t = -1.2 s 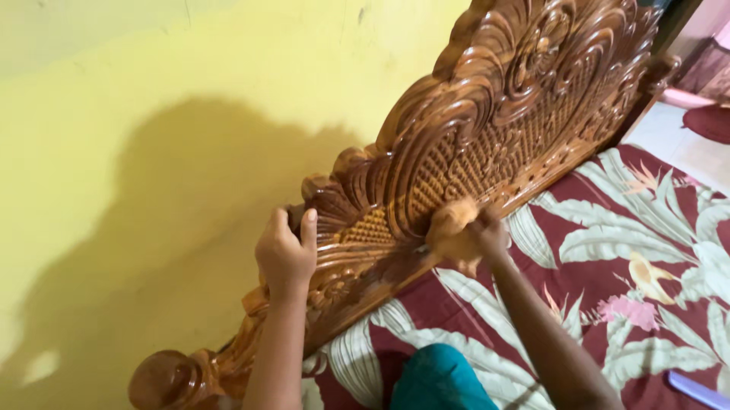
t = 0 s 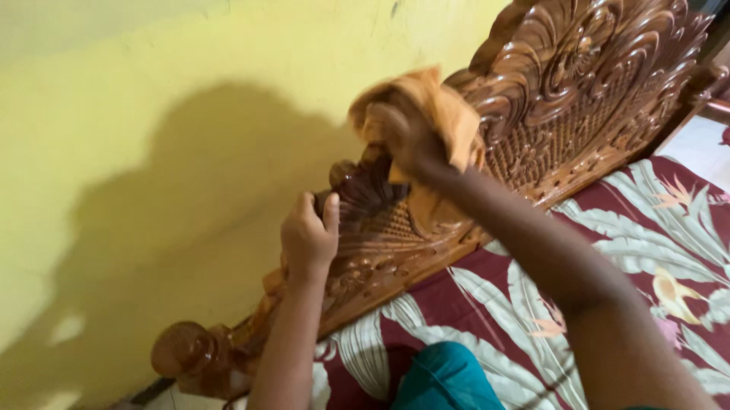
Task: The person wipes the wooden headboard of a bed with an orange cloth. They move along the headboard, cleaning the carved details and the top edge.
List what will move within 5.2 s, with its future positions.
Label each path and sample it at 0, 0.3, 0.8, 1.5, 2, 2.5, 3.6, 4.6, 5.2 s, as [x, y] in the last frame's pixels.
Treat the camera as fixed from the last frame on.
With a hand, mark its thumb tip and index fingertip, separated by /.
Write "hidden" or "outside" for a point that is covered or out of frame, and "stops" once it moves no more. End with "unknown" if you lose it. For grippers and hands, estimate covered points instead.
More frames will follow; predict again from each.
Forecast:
orange cloth: [431, 131] [494, 70] [452, 135] [431, 149] [412, 144] [375, 163] [328, 180] [392, 233] [364, 203]
left hand: [334, 193]/[317, 203] [338, 197]/[319, 206] [331, 194]/[317, 196] [326, 191]/[318, 202] [330, 204]/[315, 212] [318, 201]/[311, 210] [301, 214]/[312, 220] [324, 222]/[314, 213] [313, 221]/[310, 224]
right hand: [382, 138]/[376, 125] [432, 54]/[444, 37] [388, 76]/[423, 85] [365, 122]/[373, 130] [378, 107]/[401, 129] [349, 175]/[347, 165] [314, 196]/[305, 185] [364, 262]/[376, 239] [329, 236]/[335, 211]

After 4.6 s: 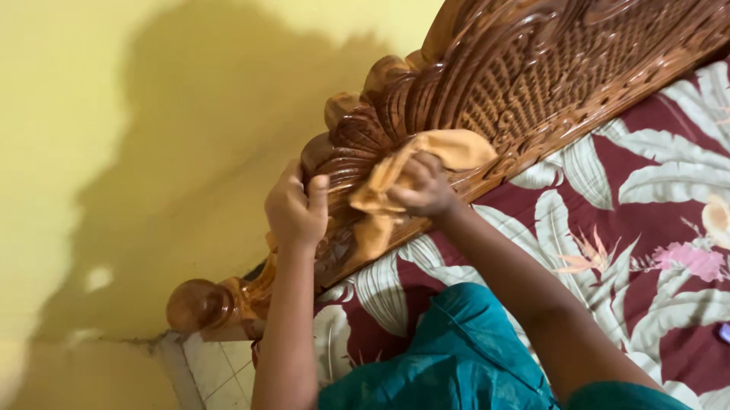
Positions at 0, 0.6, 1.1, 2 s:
orange cloth: [405, 177] [369, 147] [447, 180] [444, 199]
right hand: [376, 210]/[386, 186] [331, 188]/[335, 159] [430, 197]/[440, 180] [438, 188]/[454, 168]

